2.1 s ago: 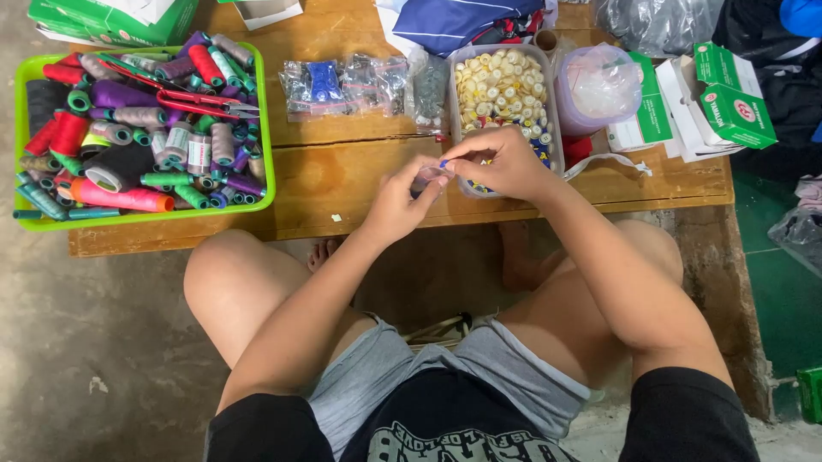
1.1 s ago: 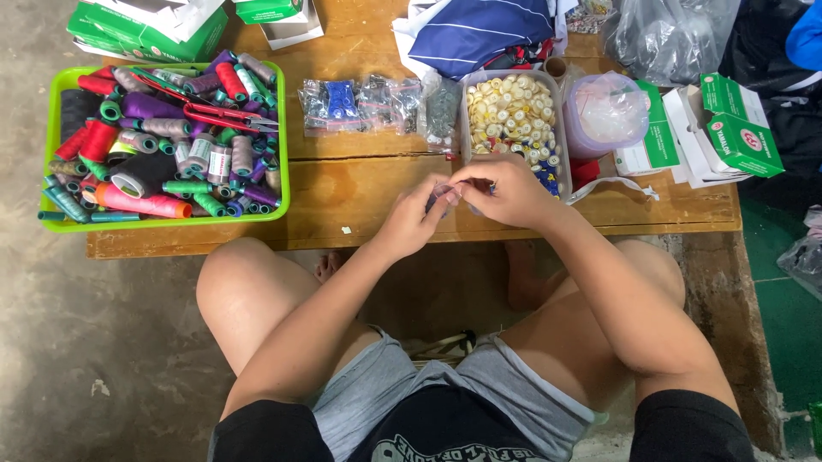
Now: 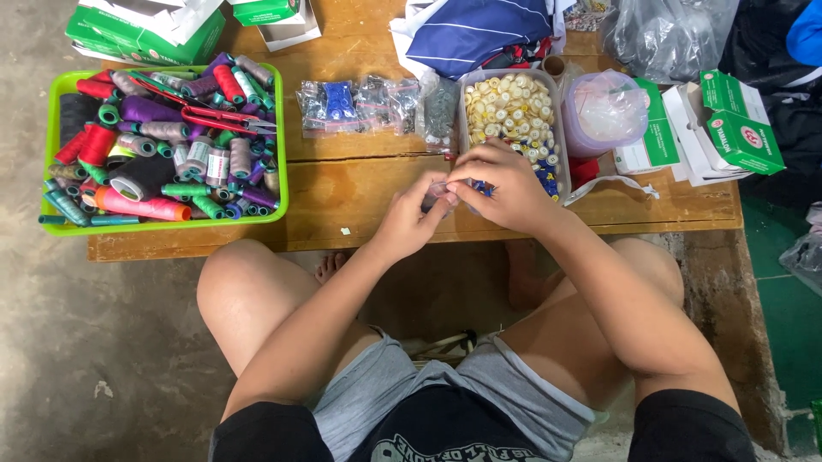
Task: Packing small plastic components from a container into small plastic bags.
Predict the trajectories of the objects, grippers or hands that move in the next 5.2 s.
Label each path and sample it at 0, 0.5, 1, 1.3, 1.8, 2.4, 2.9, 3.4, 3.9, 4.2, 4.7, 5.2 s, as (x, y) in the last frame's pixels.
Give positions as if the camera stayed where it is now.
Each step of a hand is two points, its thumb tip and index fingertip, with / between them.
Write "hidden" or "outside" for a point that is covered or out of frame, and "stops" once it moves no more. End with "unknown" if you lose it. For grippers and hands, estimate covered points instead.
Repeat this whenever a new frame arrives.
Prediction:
small clear bag of blue buttons: (435, 194) (445, 180) (448, 161) (448, 153) (444, 159) (431, 183) (434, 186) (431, 190) (437, 191) (449, 197) stops
left hand: (455, 196)/(457, 180) (451, 202)/(449, 186) (443, 181)/(434, 159) (432, 171)/(428, 159) (424, 169)/(426, 159) (454, 199)/(433, 146) (455, 203)/(444, 165) (452, 201)/(442, 173) (454, 202)/(445, 179) (464, 209)/(459, 183) (463, 213)/(460, 189) (458, 214)/(455, 190)
right hand: (452, 181)/(446, 185) (468, 163)/(467, 174) (473, 143)/(472, 156) (477, 133)/(473, 148) (471, 139)/(465, 148) (433, 174)/(433, 178) (439, 180)/(447, 194) (440, 184)/(441, 192) (504, 150)/(501, 152) (533, 173)/(526, 165) (513, 172)/(507, 165) (511, 170)/(513, 160)

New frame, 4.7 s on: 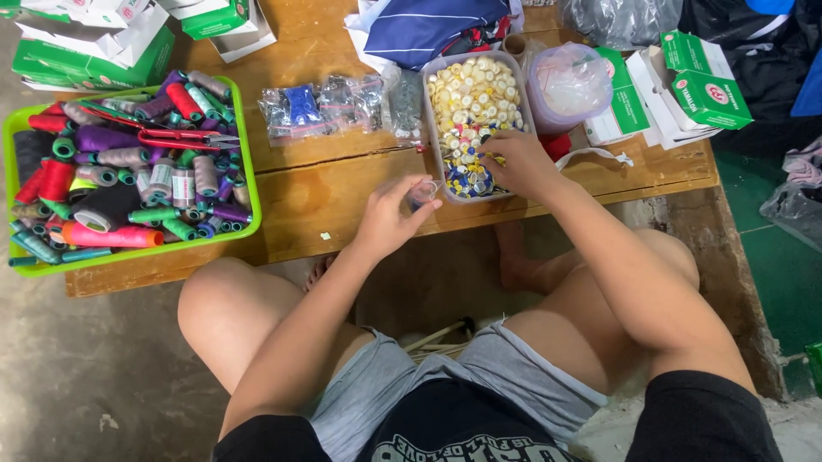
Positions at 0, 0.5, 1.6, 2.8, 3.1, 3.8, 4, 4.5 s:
small blue button: hidden hidden hidden hidden (465, 142) (419, 175) (414, 190) (411, 187)
right hand: (484, 158)/(477, 151) (483, 156)/(484, 145) (496, 144)/(498, 142) (486, 141)/(488, 144) (478, 146)/(469, 144) (430, 175)/(426, 178) (425, 187)/(415, 187) (416, 188)/(401, 184)

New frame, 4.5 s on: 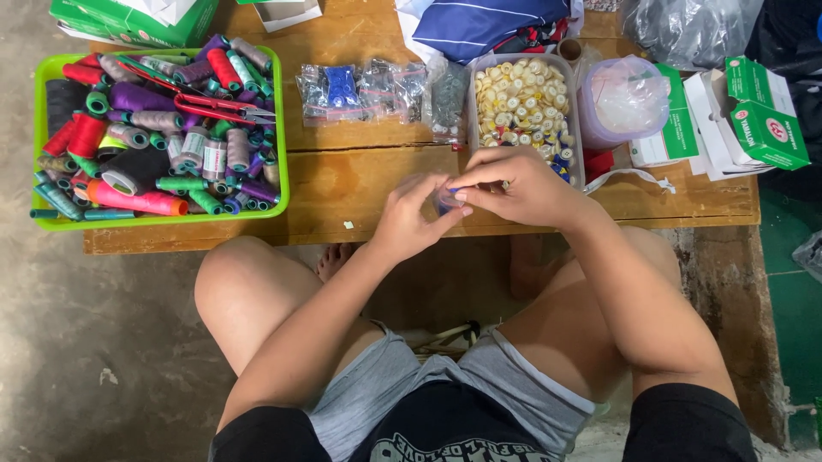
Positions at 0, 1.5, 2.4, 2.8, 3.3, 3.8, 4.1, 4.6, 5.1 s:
small clear bag of blue buttons: (447, 198) (449, 206) (439, 187) (439, 189) (444, 173) (453, 195) (455, 198) (476, 209) (520, 230)
left hand: (469, 210)/(458, 186) (471, 218)/(462, 191) (457, 198)/(446, 173) (462, 196)/(447, 176) (452, 193)/(446, 149) (443, 193)/(450, 195) (449, 195)/(453, 198) (464, 200)/(460, 205) (507, 223)/(508, 225)
right hand: (460, 193)/(445, 186) (512, 167)/(501, 164) (498, 146)/(490, 143) (458, 176)/(453, 173) (457, 173)/(463, 185) (460, 200)/(460, 166) (460, 194)/(452, 192) (461, 217)/(455, 187) (482, 228)/(498, 214)

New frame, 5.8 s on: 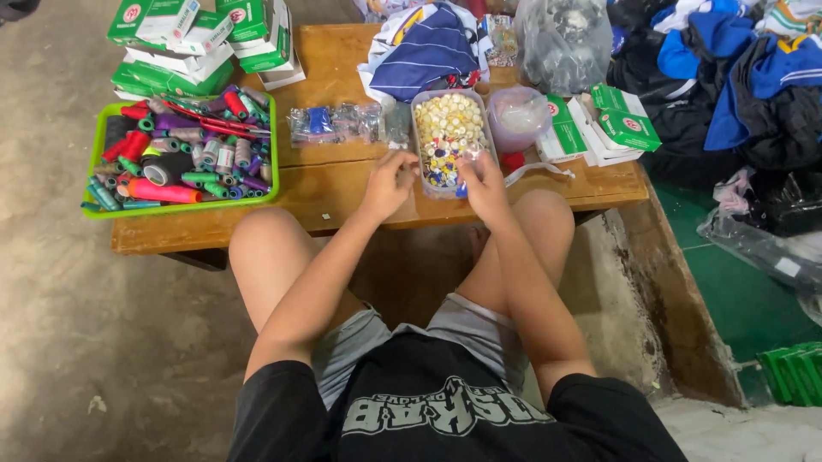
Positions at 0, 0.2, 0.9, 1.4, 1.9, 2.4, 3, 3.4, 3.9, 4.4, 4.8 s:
small clear bag of blue buttons: (465, 177) (468, 174) (466, 160) (484, 149) (451, 165) (434, 178) (432, 193) (427, 193) (428, 198) (431, 196) (424, 192)
clear plastic tub of mixed buttons: (452, 141) (454, 142) (450, 142) (434, 166) (424, 169) (403, 180) (402, 186) stops
left hand: (416, 170)/(417, 162) (436, 202)/(438, 178) (435, 195)/(422, 186) (392, 209)/(392, 197) (385, 192)/(378, 175) (355, 183)/(338, 162) (354, 194)/(339, 171) (348, 207)/(340, 192) (349, 195)/(351, 182) (348, 199)/(345, 164) (383, 203)/(385, 190)
right hand: (459, 156)/(462, 171) (458, 152)/(464, 156) (453, 153)/(460, 158) (471, 146)/(475, 150) (429, 164)/(442, 172) (426, 178)/(438, 183) (420, 195)/(437, 201) (418, 191)/(432, 198) (420, 191)/(421, 204) (423, 197)/(416, 202) (413, 199)/(415, 184)

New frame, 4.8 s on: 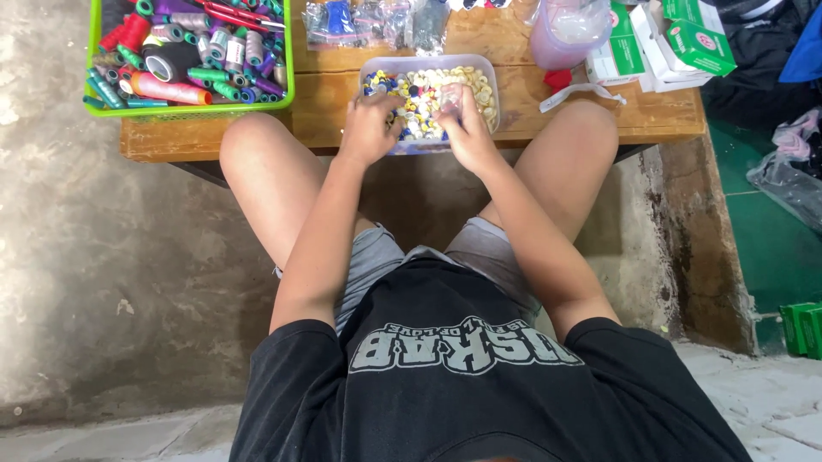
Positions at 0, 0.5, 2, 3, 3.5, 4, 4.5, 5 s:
small clear bag of blue buttons: (450, 105) (447, 108) (451, 108) (446, 104) (433, 116) (434, 118) (434, 114) (431, 110)
left hand: (401, 120)/(404, 105) (401, 127)/(405, 121) (395, 112)/(398, 97) (400, 89)/(401, 90) (424, 106)/(427, 106) (423, 112)/(428, 115) (427, 110)/(426, 112) (411, 97)/(409, 92)
right hand: (437, 113)/(440, 96) (432, 110)/(440, 97) (441, 108)/(452, 113) (437, 112)/(448, 113) (423, 123)/(435, 114) (424, 126)/(430, 111) (418, 122)/(428, 105) (432, 120)/(435, 107)

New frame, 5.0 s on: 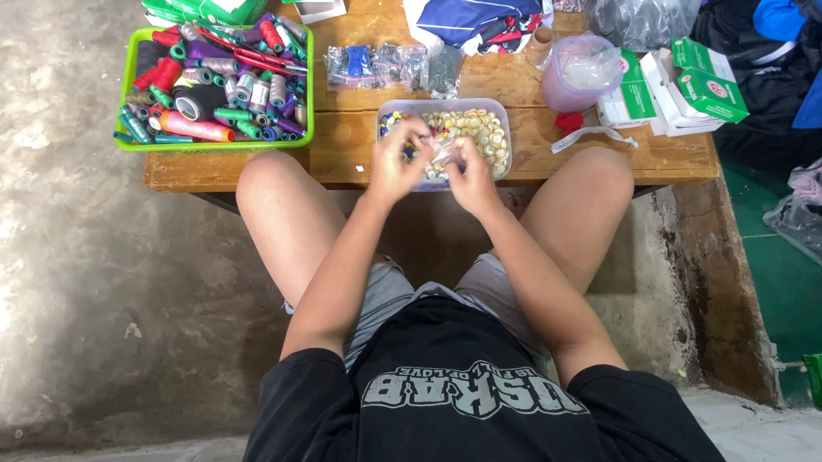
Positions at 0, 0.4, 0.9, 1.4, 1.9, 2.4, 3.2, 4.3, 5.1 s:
small clear bag of blue buttons: (448, 153) (473, 152) (465, 149) (450, 151) (448, 154) (474, 148) (468, 150) (462, 150) (434, 135)
left hand: (430, 142)/(428, 138) (410, 142)/(406, 138) (413, 136)/(416, 134) (434, 143)/(440, 140) (438, 145)/(443, 146) (386, 123)/(391, 122) (384, 123)/(384, 126) (451, 135)/(453, 137) (438, 131)/(444, 132)
right hand: (449, 162)/(452, 150) (455, 147)/(475, 135) (449, 151)/(465, 140) (441, 156)/(449, 146) (436, 162)/(446, 148) (458, 150)/(471, 138) (451, 155)/(464, 138) (445, 150)/(457, 140) unknown

